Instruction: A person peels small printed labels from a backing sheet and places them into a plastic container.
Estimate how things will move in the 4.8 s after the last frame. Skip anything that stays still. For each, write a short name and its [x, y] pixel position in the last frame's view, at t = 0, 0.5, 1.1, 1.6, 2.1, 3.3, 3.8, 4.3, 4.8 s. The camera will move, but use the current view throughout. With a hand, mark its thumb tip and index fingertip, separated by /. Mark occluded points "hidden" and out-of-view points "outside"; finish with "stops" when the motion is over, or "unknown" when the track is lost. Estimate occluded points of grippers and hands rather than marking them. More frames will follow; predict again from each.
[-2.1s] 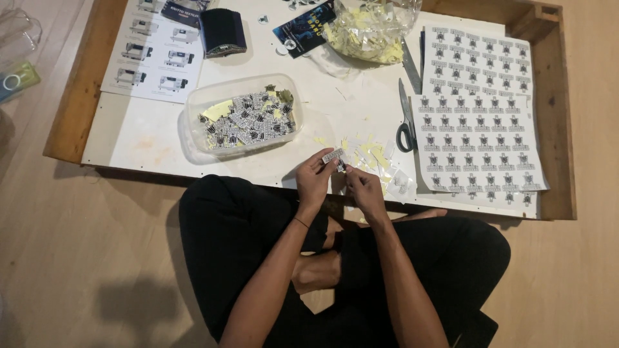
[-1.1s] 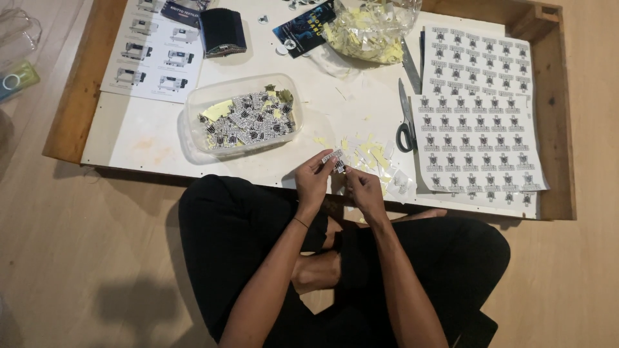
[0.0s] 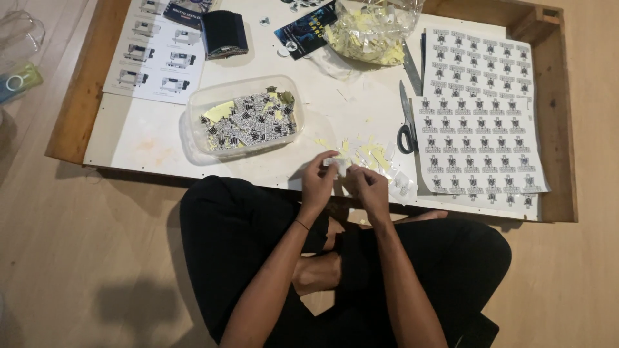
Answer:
left hand: [336, 165]/[337, 154] [344, 163]/[338, 155] [334, 160]/[328, 154] [331, 158]/[324, 154] [333, 158]/[326, 154] [330, 157]/[330, 153] [341, 168]/[338, 151] [342, 163]/[340, 153] [336, 158]/[335, 149]
right hand: [354, 169]/[349, 186] [350, 167]/[345, 168] [349, 166]/[342, 177] [346, 169]/[341, 187] [345, 168]/[342, 189] [349, 166]/[342, 173] [353, 168]/[352, 168] [356, 167]/[345, 170] [350, 170]/[344, 164]

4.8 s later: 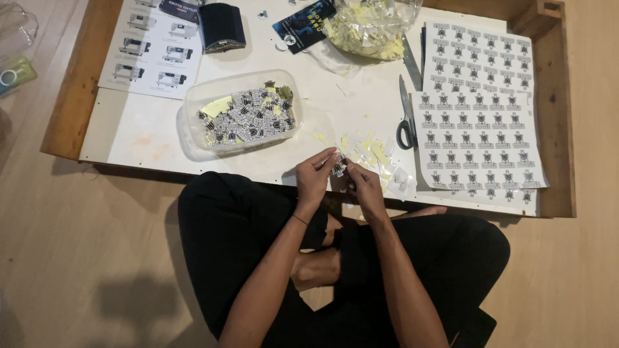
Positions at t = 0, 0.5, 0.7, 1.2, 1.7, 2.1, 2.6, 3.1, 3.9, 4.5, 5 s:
small printed label: [339, 166] [339, 167] [339, 167] [341, 168] [343, 169] [339, 166] [341, 169] [334, 153] stops
small black thread snips: [347, 166] [346, 166] [346, 166] [347, 166] [350, 167] [357, 169] [368, 163] [353, 161] [344, 165] stops
left hand: [336, 154]/[335, 145] [337, 155]/[334, 145] [338, 156]/[335, 146] [340, 158]/[337, 149] [342, 160]/[338, 150] [343, 159]/[336, 151] [352, 172]/[348, 167] [338, 155]/[327, 152] [336, 152]/[329, 151] stops

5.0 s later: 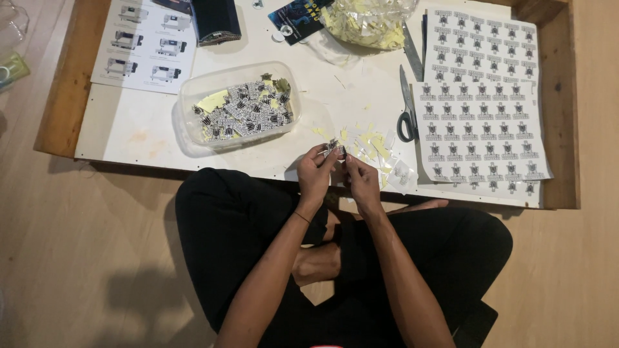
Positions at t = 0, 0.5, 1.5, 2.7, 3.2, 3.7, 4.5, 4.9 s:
right hand: [350, 158]/[338, 159] [344, 158]/[344, 158] [343, 163]/[332, 168] [339, 163]/[329, 170] [340, 165]/[331, 172] [340, 166]/[331, 171] [341, 164]/[333, 178] [340, 163]/[333, 179]

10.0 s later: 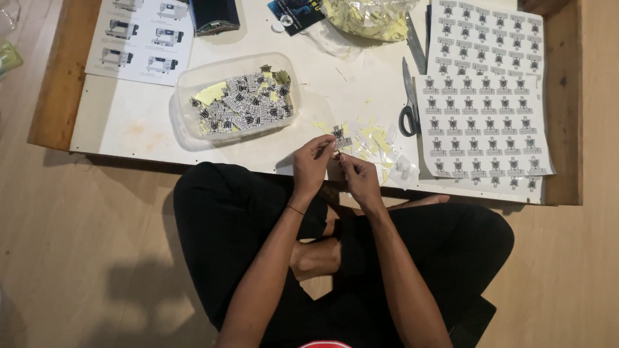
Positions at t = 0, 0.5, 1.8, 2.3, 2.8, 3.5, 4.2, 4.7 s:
small black thread snips: [339, 157] [342, 155] [350, 155] [356, 156] [354, 157] [345, 154] stops
right hand: [341, 158]/[333, 173] [343, 156]/[334, 171] [343, 153]/[339, 153] [345, 156]/[344, 152] [343, 157]/[341, 155] [348, 154]/[337, 170] stops

